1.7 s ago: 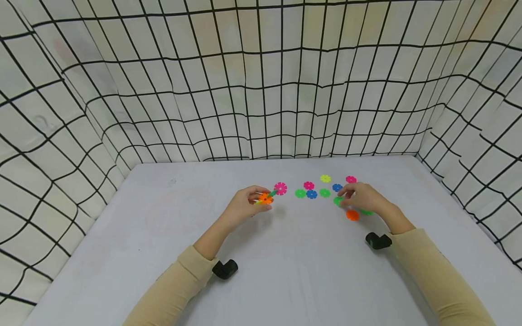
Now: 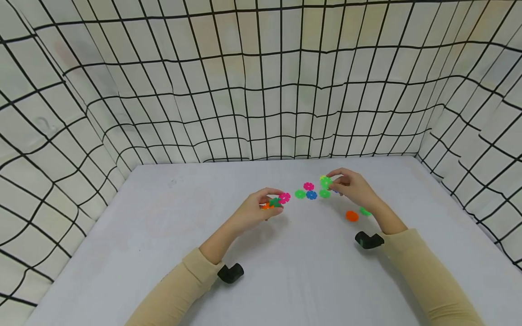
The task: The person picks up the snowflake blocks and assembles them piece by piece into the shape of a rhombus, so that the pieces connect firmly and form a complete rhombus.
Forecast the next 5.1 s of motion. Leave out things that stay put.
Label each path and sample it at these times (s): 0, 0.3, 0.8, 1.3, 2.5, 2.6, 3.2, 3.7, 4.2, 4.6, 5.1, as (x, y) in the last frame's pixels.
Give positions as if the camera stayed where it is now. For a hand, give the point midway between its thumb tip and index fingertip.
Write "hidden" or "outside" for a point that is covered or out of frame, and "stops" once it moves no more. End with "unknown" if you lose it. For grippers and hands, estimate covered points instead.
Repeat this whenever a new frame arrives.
light green snowflake block: (325, 183) (318, 181) (302, 185) (296, 193) (296, 198) (296, 199) (297, 199) (299, 198) (298, 198) stops
left hand: (273, 201) (275, 200) (277, 203) (276, 206) (281, 208) (281, 209) (281, 210) (269, 211) (268, 207) stops
right hand: (318, 181) (309, 180) (294, 182) (288, 191) (287, 196) (287, 197) (288, 199) (291, 197) (294, 191) (302, 185) (312, 192)

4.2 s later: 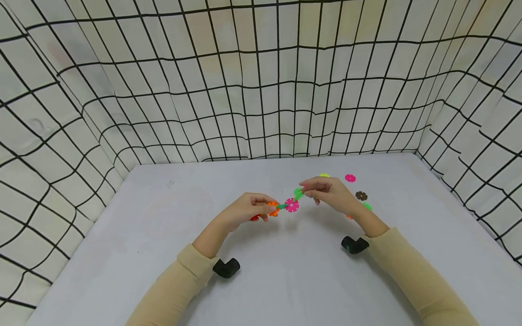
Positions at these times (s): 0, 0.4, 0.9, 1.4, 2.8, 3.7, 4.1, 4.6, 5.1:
light green snowflake block: (297, 197) (295, 196) (294, 195) (293, 195) (293, 186) (295, 189) (294, 187) stops
light green snowflake block: (323, 192) (323, 192) (323, 192) (324, 191) (307, 172) (299, 179) stops
right hand: (293, 190) (301, 183) (311, 190) (313, 191) (298, 169) (288, 176) stops

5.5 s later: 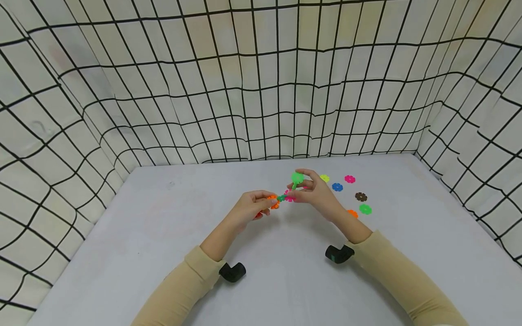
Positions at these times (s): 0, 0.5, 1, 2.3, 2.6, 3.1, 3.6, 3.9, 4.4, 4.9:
multicolored snowflake block chain: (274, 202) (274, 201) (273, 201) (272, 199) (271, 201) (274, 206) (273, 212) (275, 213) (272, 213) (271, 211)
light green snowflake block: (294, 187) (294, 186) (293, 186) (293, 186) (291, 186) (293, 189) (291, 192) (292, 191) (285, 192) (283, 188)
light green snowflake block: (298, 178) (298, 178) (297, 179) (296, 179) (295, 179) (294, 181) (291, 184) (292, 183) (286, 183) (284, 179)
right hand: (282, 181) (282, 178) (282, 179) (281, 178) (283, 177) (287, 177) (284, 180) (285, 179) (309, 171) (327, 184)

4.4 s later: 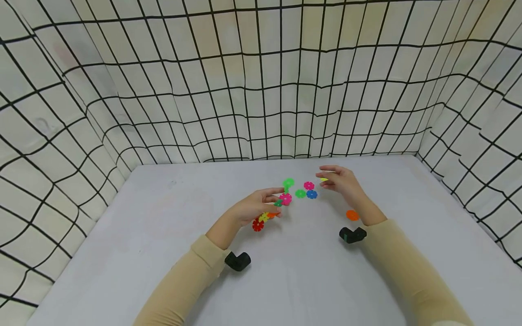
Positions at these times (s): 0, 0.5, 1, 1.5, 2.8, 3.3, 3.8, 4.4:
multicolored snowflake block chain: (273, 212) (272, 211) (272, 212) (274, 213) (276, 216) (273, 216) (267, 217) (260, 216)
light green snowflake block: (287, 191) (285, 187) (285, 189) (286, 191) (292, 196) (291, 197) (287, 199) (283, 205)
light green snowflake block: (288, 183) (285, 179) (285, 180) (286, 182) (293, 187) (293, 189) (293, 193) (290, 199)
blue snowflake block: (339, 187) (339, 187) (336, 189) (328, 180) (296, 178) (296, 179) (296, 185) (297, 192)
left hand: (273, 199) (272, 193) (272, 193) (274, 194) (280, 191) (279, 190) (281, 195) (279, 201)
right hand: (310, 171) (328, 184) (327, 185) (317, 175) (286, 176) (286, 175) (286, 182) (288, 192)

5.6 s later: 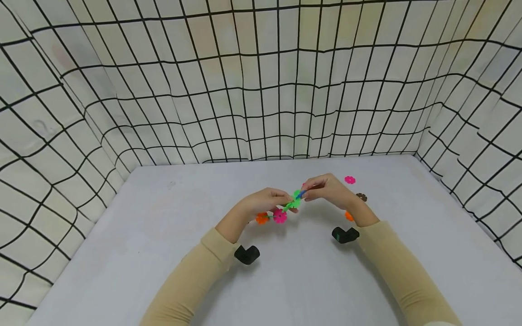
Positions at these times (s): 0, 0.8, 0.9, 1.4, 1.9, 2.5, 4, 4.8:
multicolored snowflake block chain: (263, 217) (264, 212) (265, 210) (271, 202) (272, 199) (272, 198) (279, 198) (286, 202)
light green snowflake block: (287, 207) (291, 204) (292, 204) (297, 200) (298, 199) (296, 197) (301, 197) (310, 205)
light green snowflake block: (294, 202) (298, 198) (300, 197) (305, 194) (306, 194) (305, 192) (306, 191) (316, 201)
blue snowflake block: (301, 194) (306, 192) (308, 191) (314, 187) (316, 188) (314, 187) (313, 187) hidden
blue snowflake block: (311, 196) (311, 196) (311, 196) (311, 196) (311, 196) (312, 194) (314, 175) (291, 183)
left hand: (285, 203) (266, 202) (262, 199) (250, 192) (249, 191) (246, 190) (252, 190) (259, 192)
right hand: (292, 194) (296, 192) (297, 191) (303, 188) (304, 190) (302, 193) (308, 175) (286, 184)

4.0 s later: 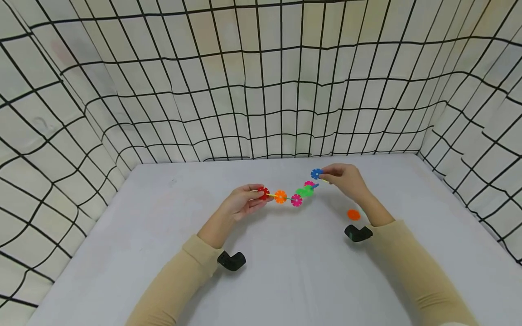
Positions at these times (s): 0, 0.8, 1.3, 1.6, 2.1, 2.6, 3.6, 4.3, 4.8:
multicolored snowflake block chain: (281, 197) (288, 201) (290, 205) (292, 207) (293, 207) (294, 208) (280, 203) (271, 201) (273, 202)
light green snowflake block: (303, 196) (312, 204) hidden hidden hidden hidden (304, 206) (296, 202) (297, 204)
light green snowflake block: (308, 190) (318, 200) hidden hidden hidden hidden (312, 202) (303, 199) (305, 200)
blue snowflake block: (315, 186) hidden hidden hidden hidden hidden hidden (311, 195) (313, 196)
blue snowflake block: (316, 174) (294, 182) (286, 192) (284, 195) (284, 196) (285, 197) (271, 192) (262, 191) (263, 192)
left hand: (254, 189) (261, 190) (263, 194) (265, 194) (266, 195) (268, 196) (253, 191) (244, 191) (245, 192)
right hand: (310, 174) (288, 183) (280, 193) (278, 196) (279, 197) (279, 199) (293, 190) (331, 215) (344, 219)

